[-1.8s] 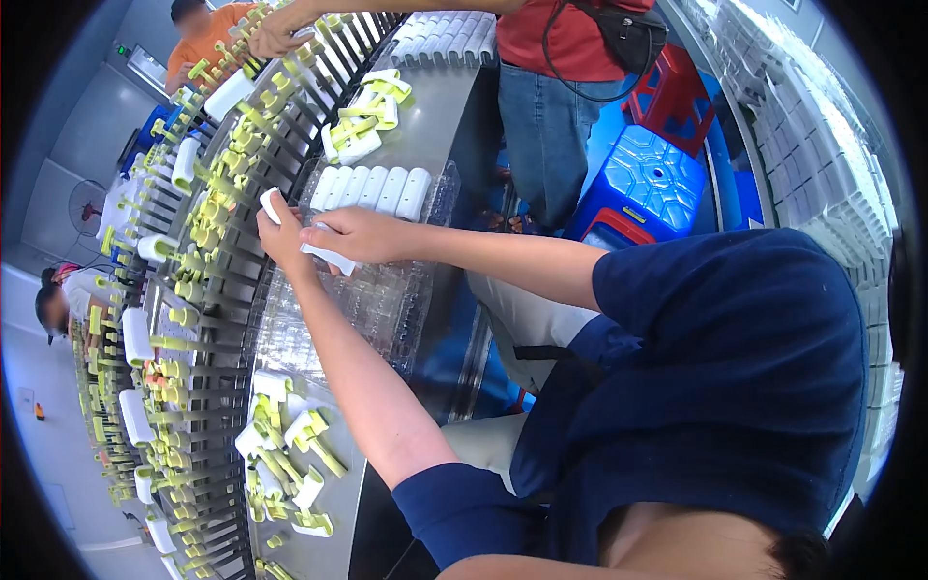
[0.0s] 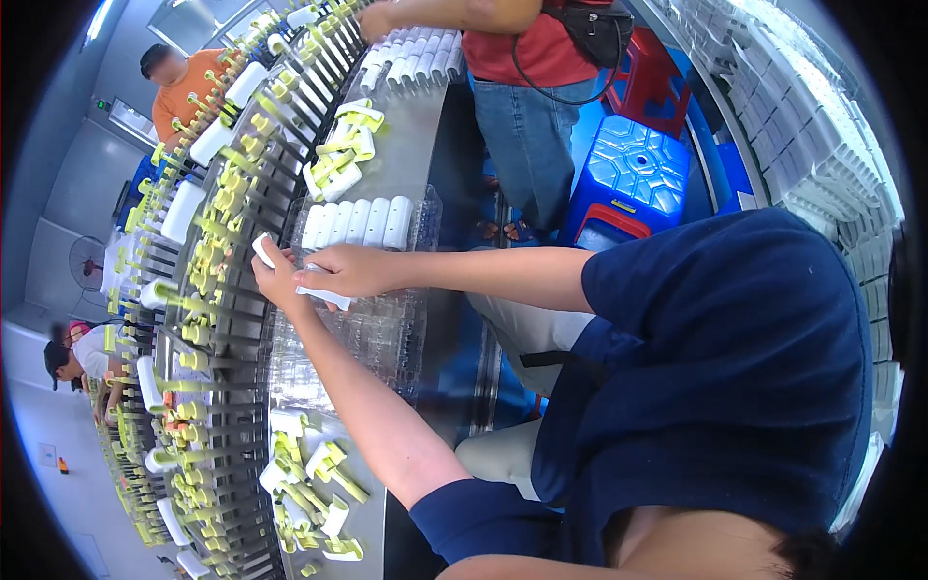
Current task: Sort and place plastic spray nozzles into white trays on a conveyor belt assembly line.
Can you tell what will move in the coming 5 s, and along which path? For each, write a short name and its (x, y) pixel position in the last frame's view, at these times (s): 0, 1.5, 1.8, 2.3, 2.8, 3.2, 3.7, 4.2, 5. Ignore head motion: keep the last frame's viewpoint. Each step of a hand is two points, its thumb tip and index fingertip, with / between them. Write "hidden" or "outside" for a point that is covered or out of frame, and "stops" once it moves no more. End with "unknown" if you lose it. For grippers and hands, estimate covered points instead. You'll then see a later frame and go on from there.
white plastic shell: (265, 249) (260, 257) (265, 251) (265, 250) (265, 251) (263, 251) (264, 251) (265, 257) (289, 244)
white plastic shell: (323, 291) (321, 299) (324, 295) (324, 292) (324, 292) (324, 292) (324, 292) (324, 298) (346, 285)
left hand: (265, 238)/(276, 250) (265, 242)/(271, 256) (265, 239)/(276, 250) (265, 238)/(275, 248) (265, 238)/(274, 247) (264, 238)/(275, 248) (264, 238)/(274, 248) (264, 241)/(276, 252) (286, 235)/(297, 246)
right hand: (296, 280)/(313, 294) (296, 288)/(312, 299) (298, 281)/(314, 295) (298, 280)/(314, 295) (296, 280)/(311, 295) (297, 280)/(311, 294) (297, 279)/(311, 294) (298, 284)/(314, 298) (329, 275)/(349, 290)

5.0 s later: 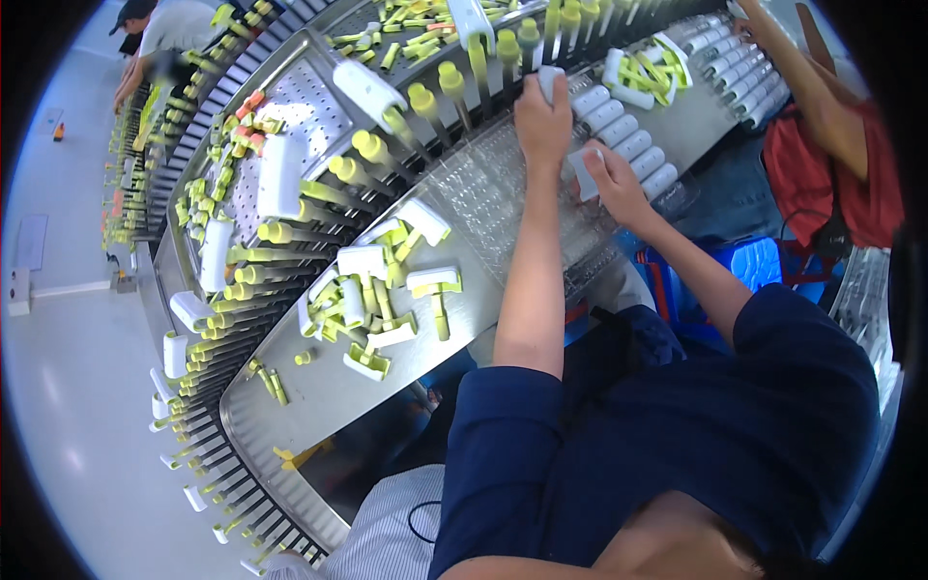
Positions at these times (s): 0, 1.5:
white plastic shell: (550, 83) (542, 238)
white plastic shell: (586, 171) (567, 278)
left hand: (561, 78)/(550, 88) (509, 206)/(507, 219)
right hand: (587, 155)/(577, 172) (533, 230)/(521, 241)

